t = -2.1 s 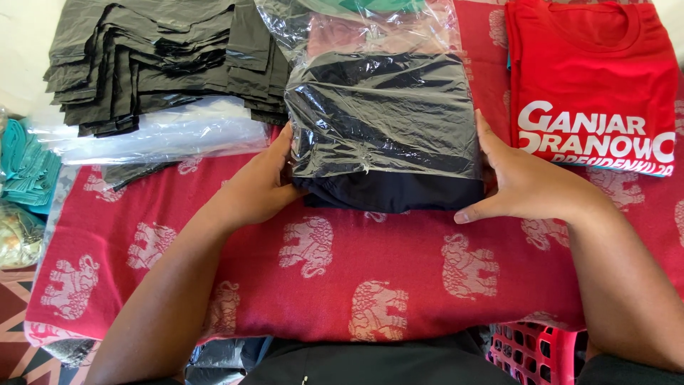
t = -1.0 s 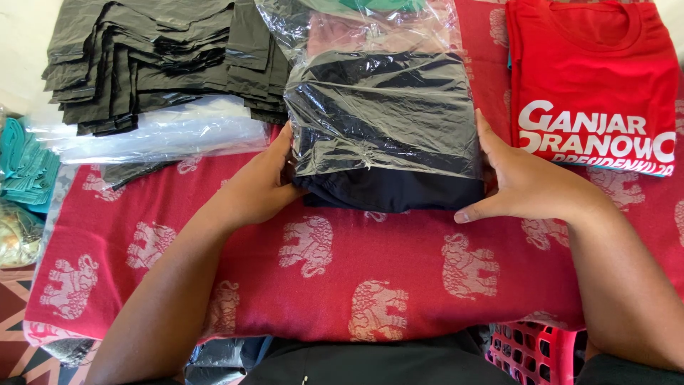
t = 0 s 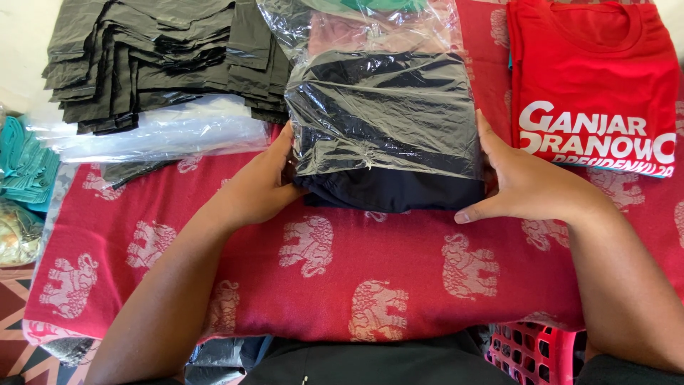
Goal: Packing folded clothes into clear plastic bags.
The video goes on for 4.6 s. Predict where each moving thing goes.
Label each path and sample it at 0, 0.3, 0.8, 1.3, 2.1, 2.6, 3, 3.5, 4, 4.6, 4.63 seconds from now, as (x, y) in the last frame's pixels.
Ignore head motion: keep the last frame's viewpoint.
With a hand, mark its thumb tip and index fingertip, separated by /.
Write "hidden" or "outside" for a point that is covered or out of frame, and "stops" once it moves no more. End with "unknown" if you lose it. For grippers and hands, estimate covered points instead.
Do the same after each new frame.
left hand: (308, 191)/(309, 114) (308, 189)/(310, 115) (309, 188)/(313, 108) (308, 186)/(313, 111) (310, 187)/(312, 112) (310, 186)/(310, 114) (309, 186)/(308, 114) (308, 186)/(307, 113) (306, 187)/(307, 112) (305, 172)/(309, 108) (303, 168)/(306, 107)
right hand: (463, 223)/(478, 110) (464, 222)/(478, 110) (468, 160)/(455, 152) (465, 170)/(457, 175) (464, 172)/(460, 182) (464, 171)/(464, 182) (465, 171)/(464, 183) (465, 171)/(464, 182) (465, 171)/(465, 183) (466, 160)/(463, 161) (465, 157)/(463, 158)

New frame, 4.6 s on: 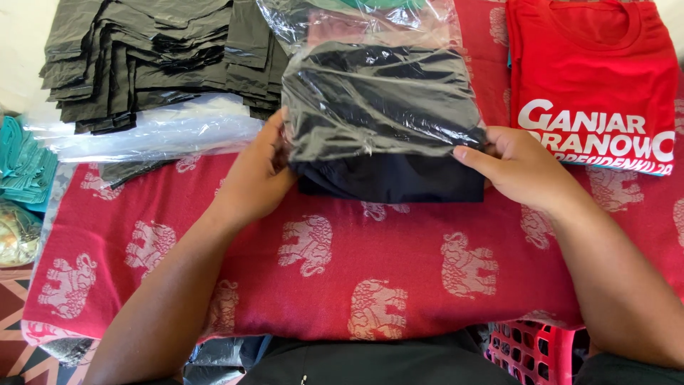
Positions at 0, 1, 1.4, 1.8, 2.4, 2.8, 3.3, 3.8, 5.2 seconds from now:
folded dark navy garment: (383, 122) (381, 130) (381, 129) (380, 127) (383, 121) (392, 23) (378, 169) stops
clear plastic bag: (377, 79) (374, 83) (375, 82) (374, 82) (377, 69) (378, 1) (378, 158) stops
left hand: (302, 168)/(305, 107) (277, 181)/(275, 173) (275, 177)/(271, 159) (275, 179)/(290, 159) (283, 156)/(278, 167) (236, 9)/(246, 27) (263, 299)/(258, 274) (362, 159)/(336, 102) (368, 169)/(349, 112)
right hand: (463, 156)/(461, 158) (456, 182)/(461, 179) (457, 191)/(464, 181) (454, 189)/(473, 194) (490, 130)/(479, 164) (549, 9)/(526, 36) (507, 301)/(520, 300) (375, 158)/(384, 94) (371, 171)/(381, 112)

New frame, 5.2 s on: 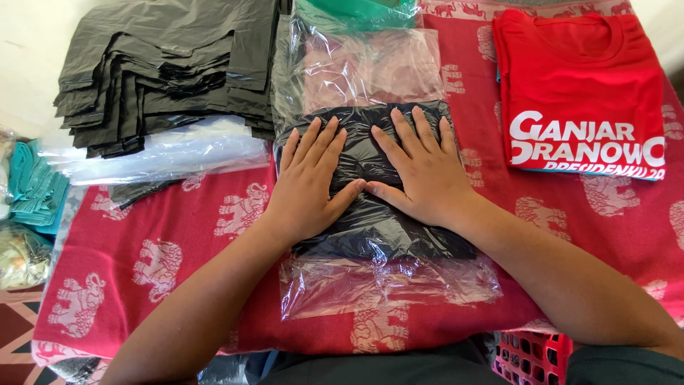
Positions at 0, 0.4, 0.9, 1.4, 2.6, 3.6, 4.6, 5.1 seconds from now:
folded dark navy garment: (374, 182) (374, 182) (374, 182) (377, 181) (393, 97) (372, 162) (394, 31) (403, 40)
clear plastic bag: (374, 171) (374, 171) (374, 171) (377, 173) (387, 101) (374, 219) (392, 68) (401, 53)
left hand: (365, 183)/(344, 130) (363, 184)/(342, 131) (352, 177)/(342, 129) (266, 191)/(253, 174) (291, 87)/(306, 78) (294, 222)/(305, 238) outside outside/(219, 7)
right hand: (368, 185)/(375, 129) (368, 186)/(375, 129) (370, 184)/(377, 127) (469, 193)/(471, 168) (502, 100)/(492, 86) (479, 226)/(469, 197) outside (570, 7)/(577, 23)

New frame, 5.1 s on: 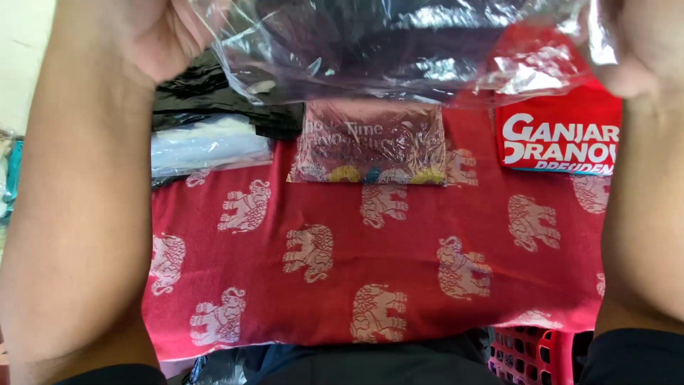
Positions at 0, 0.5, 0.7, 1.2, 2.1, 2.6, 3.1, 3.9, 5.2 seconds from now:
folded dark navy garment: (401, 37) (374, 115) (378, 117) (367, 121) (373, 116) (371, 114) (382, 74) (382, 80) (378, 112)
clear plastic bag: (401, 51) (380, 198) (379, 202) (375, 203) (379, 195) (376, 191) (376, 150) (377, 159) (376, 185)
left hand: outside/(219, 6) (296, 281)/(305, 268) (274, 324)/(277, 303) (351, 84)/(339, 44) (297, 105)/(279, 97) (320, 135)/(284, 139) (319, 89)/(292, 92) (276, 216)/(279, 227) (265, 319)/(294, 302)
right hand: (572, 4)/(579, 20) (478, 287)/(456, 248) (502, 316)/(484, 275) (362, 97)/(371, 49) (426, 80)/(439, 58) (435, 134)/(447, 115) (446, 101)/(468, 87) (474, 227)/(476, 186) (488, 324)/(469, 308)

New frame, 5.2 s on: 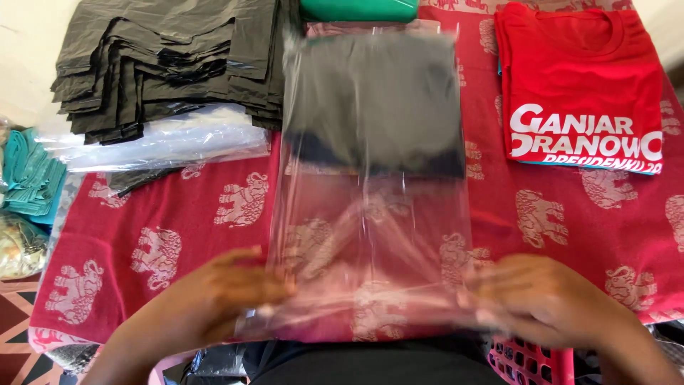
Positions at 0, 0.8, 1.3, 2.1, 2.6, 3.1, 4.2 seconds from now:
folded dark navy garment: (374, 105) (365, 153) (365, 210) (363, 241) (362, 240) (365, 239) (369, 242)
clear plastic bag: (372, 180) (364, 147) (365, 203) (359, 237) (359, 233) (358, 231) (363, 235)
left hand: (261, 317)/(291, 299) (268, 92)/(274, 95) (275, 128)/(272, 139) (261, 164)/(269, 151) (252, 153)/(258, 155) (258, 155)/(259, 162) (281, 164)/(284, 171)
right hand: (485, 319)/(466, 303) (442, 90)/(441, 91) (437, 128)/(439, 129) (444, 154)/(432, 147) (455, 141)/(454, 142) (441, 147)/(439, 132) (457, 153)/(453, 151)

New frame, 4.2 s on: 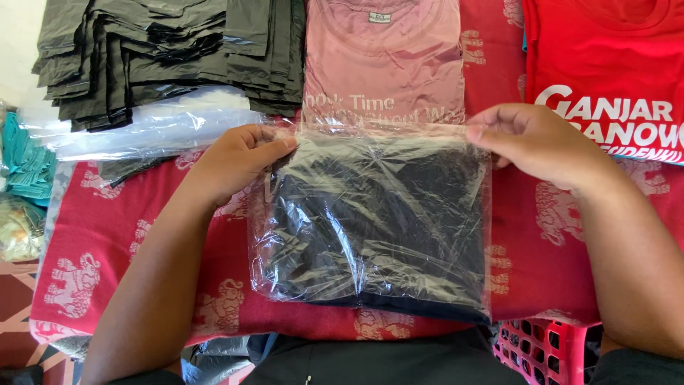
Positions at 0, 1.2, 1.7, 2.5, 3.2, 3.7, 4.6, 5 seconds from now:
folded dark navy garment: (377, 227) (396, 38) (394, 68) stops
clear plastic bag: (372, 219) (396, 40) (395, 70) stops
left hand: (288, 144)/(291, 151) (234, 29)/outside (307, 165)/(308, 150) (385, 57)/(376, 14) (383, 59)/(373, 20) (382, 58)/(372, 20) (374, 37)/(363, 4) (371, 32)/outside
right hand: (474, 135)/(470, 133) (595, 18)/outside (475, 172)/(482, 143) (394, 60)/(410, 11) (394, 61)/(406, 18) (393, 60)/(406, 19) (392, 46)/(406, 8) (389, 47)/(405, 4)

